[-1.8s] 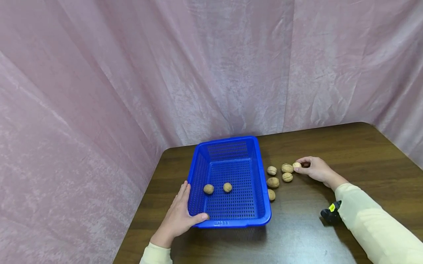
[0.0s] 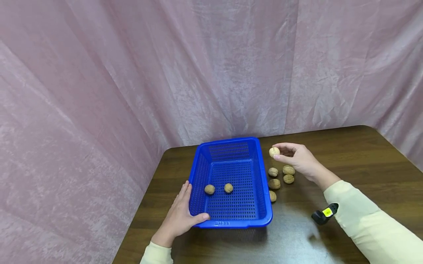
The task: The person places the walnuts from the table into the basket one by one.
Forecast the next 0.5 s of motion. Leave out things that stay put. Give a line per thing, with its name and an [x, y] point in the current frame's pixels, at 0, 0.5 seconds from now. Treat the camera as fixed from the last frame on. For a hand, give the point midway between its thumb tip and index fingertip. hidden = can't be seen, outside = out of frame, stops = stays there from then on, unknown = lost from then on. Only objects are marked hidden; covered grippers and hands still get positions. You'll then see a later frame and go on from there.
small pale walnut: [274, 153] [243, 156]
right hand: [271, 152] [239, 156]

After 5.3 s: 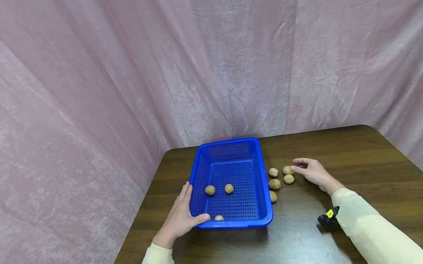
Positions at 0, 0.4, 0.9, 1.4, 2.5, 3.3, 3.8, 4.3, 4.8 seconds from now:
large tan walnut: [288, 170] [287, 169] [287, 170] [288, 167] [288, 167] [290, 164] [287, 157] [281, 157] [271, 158]
right hand: [289, 164] [284, 164] [283, 165] [283, 165] [283, 164] [285, 162] [283, 156] [276, 155] [266, 158]

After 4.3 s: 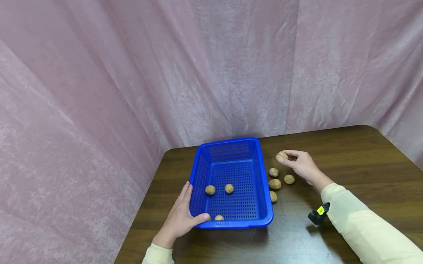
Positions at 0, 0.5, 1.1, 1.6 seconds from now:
large tan walnut: [282, 157] [271, 159] [253, 164] [244, 169]
right hand: [277, 155] [266, 158] [248, 163] [239, 168]

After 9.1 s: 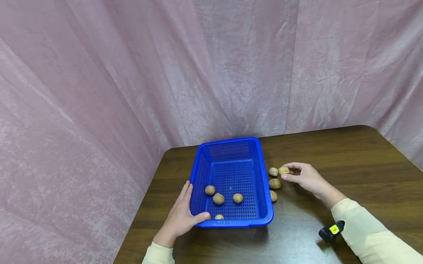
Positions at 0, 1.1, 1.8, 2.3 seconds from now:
ridged tan walnut: [284, 171] [240, 163] [213, 168] [213, 166]
right hand: [280, 172] [236, 164] [209, 170] [209, 168]

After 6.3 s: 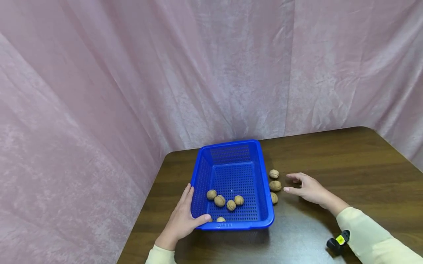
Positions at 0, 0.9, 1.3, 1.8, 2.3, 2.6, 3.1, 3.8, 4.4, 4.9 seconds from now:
large brown walnut: [275, 186] [273, 187] [272, 187] [271, 185] [271, 185] [272, 183] [271, 181] [280, 180] [280, 183] [275, 165]
right hand: [283, 181] [270, 186] [268, 185] [267, 185] [267, 185] [267, 184] [267, 182] [273, 176] [276, 185] [271, 166]

